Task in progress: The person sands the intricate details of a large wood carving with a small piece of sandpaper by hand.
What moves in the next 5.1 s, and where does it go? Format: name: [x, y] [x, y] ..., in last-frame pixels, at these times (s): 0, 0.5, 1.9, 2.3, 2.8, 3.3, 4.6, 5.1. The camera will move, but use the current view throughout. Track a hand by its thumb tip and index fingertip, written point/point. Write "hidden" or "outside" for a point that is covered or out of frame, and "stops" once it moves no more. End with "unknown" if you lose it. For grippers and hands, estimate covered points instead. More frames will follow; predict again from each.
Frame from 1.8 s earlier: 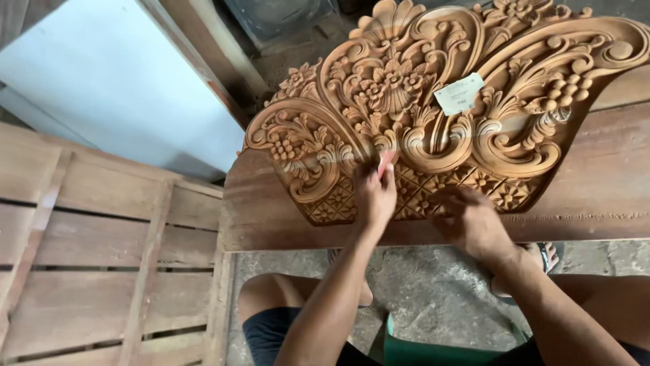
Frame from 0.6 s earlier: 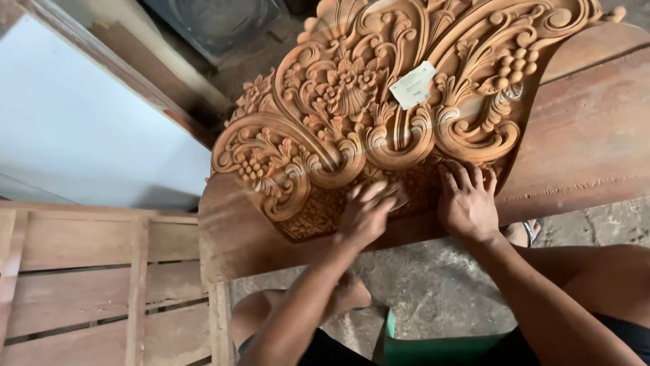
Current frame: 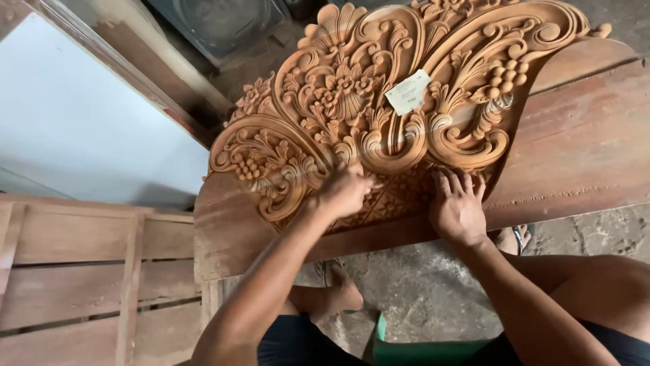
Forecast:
small folded piece of sandpaper: [374, 183] [384, 166] [400, 187] [371, 175] [336, 162] [406, 211] [444, 131] hidden
left hand: [357, 197]/[365, 194] [377, 174]/[382, 175] [403, 194]/[408, 184] [363, 175]/[363, 183] [337, 173]/[345, 166] [404, 191]/[403, 183] [347, 190]/[327, 179] [352, 191]/[329, 176]
right hand: [439, 200]/[439, 170] [452, 194]/[459, 167] [456, 189]/[460, 167] [462, 187]/[469, 164] [459, 190]/[468, 164] [425, 205]/[427, 178] [436, 165]/[444, 159] [410, 187]/[396, 179]

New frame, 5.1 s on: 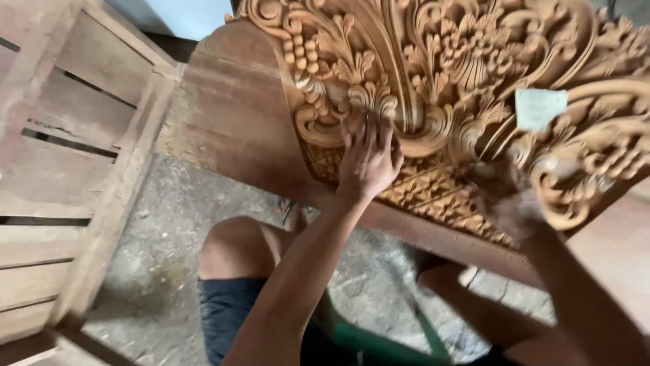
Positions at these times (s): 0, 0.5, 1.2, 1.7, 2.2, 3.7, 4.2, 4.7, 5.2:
left hand: [396, 149]/[383, 117] [397, 139]/[383, 112] [396, 135]/[382, 107] [398, 137]/[384, 113] [402, 132]/[386, 103] [396, 131]/[384, 104] [396, 137]/[385, 113] [398, 135]/[387, 109] [398, 131]/[386, 103]
right hand: [450, 181]/[442, 165] [489, 155]/[493, 162] [458, 140]/[461, 137] [467, 100]/[471, 90] [446, 110]/[451, 104] [462, 171]/[457, 159] [455, 199]/[429, 179] [443, 202]/[426, 188] [443, 200]/[437, 197]

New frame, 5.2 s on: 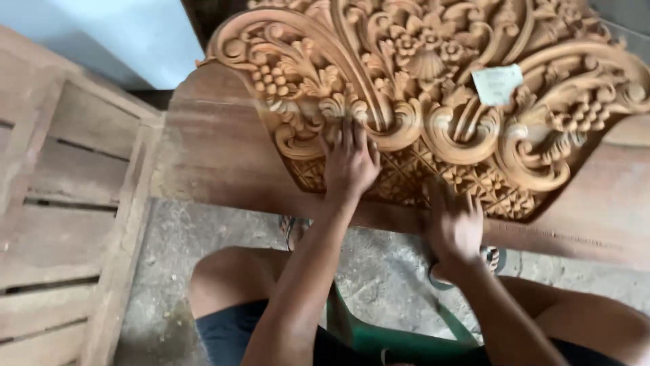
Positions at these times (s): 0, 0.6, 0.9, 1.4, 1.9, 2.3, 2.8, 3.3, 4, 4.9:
small folded piece of sandpaper: hidden hidden hidden hidden hidden hidden [541, 169] [458, 103] [469, 165] [454, 124]
left hand: [371, 137]/[355, 113] [371, 134]/[354, 109] [371, 138]/[354, 114] [365, 139]/[352, 119] [365, 137]/[352, 115] [362, 131]/[349, 107] [378, 138]/[357, 111] [479, 121]/[478, 112] [475, 179]/[485, 174] [448, 141]/[445, 139]
right hand: [424, 194]/[418, 192] [452, 199]/[452, 199] [421, 209]/[425, 204] [423, 212]/[421, 204] [422, 149]/[416, 149] [450, 163]/[448, 164] [548, 167]/[530, 156] [523, 179]/[528, 171] [519, 198]/[532, 171] [515, 186]/[522, 175]

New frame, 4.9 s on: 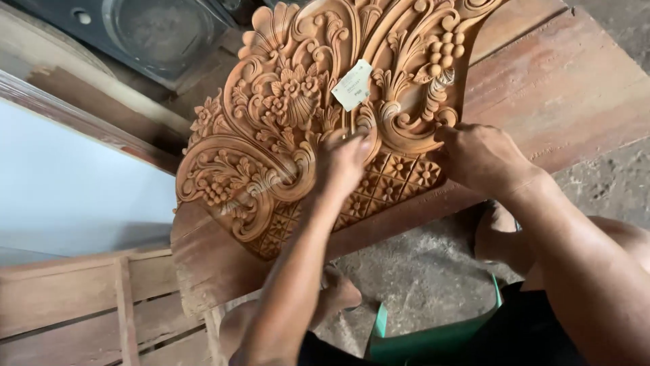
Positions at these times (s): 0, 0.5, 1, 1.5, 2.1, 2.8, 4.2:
small folded piece of sandpaper: [359, 135] [353, 145] [354, 131] [369, 144] [363, 166] [355, 195] [390, 193]
left hand: [361, 152]/[363, 149] [352, 160]/[355, 155] [357, 137]/[357, 135] [370, 152]/[371, 146] [405, 173]/[411, 167] [361, 199]/[374, 186] [389, 199]/[402, 194]
right hand: [434, 157]/[442, 140] [435, 154]/[445, 146] [427, 163]/[427, 134] [434, 163]/[437, 134] [438, 157]/[443, 128] [460, 144]/[466, 127] [394, 220]/[383, 200]

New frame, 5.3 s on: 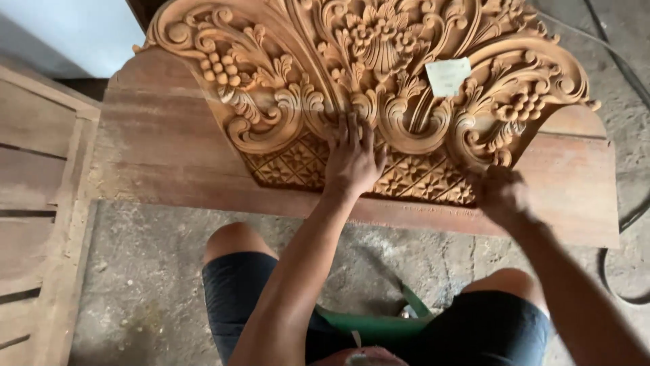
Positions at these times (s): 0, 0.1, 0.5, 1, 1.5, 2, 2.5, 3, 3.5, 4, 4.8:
right hand: [469, 174]/[478, 179] [483, 168]/[498, 173] [480, 177]/[485, 180] [493, 189]/[503, 201] [478, 184]/[486, 181] [453, 191]/[463, 188] [485, 203]/[488, 204] [464, 202]/[467, 200] [471, 209]/[469, 210] [446, 146]/[457, 158] [488, 172]/[513, 188]

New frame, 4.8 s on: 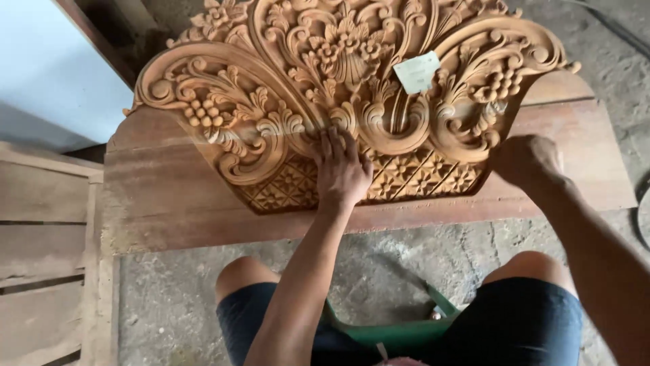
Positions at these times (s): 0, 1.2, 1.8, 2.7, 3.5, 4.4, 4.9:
left hand: [364, 150]/[341, 125] [367, 142]/[347, 117] [353, 137]/[339, 112] [324, 151]/[296, 129] [300, 138]/[281, 117] [312, 140]/[286, 118] [317, 142]/[290, 118]
right hand: [482, 154]/[511, 165] [447, 140]/[453, 152] [397, 170]/[407, 173] [399, 136]/[418, 148] [333, 136]/[345, 151] [372, 160]/[384, 165] [359, 150]/[355, 140]

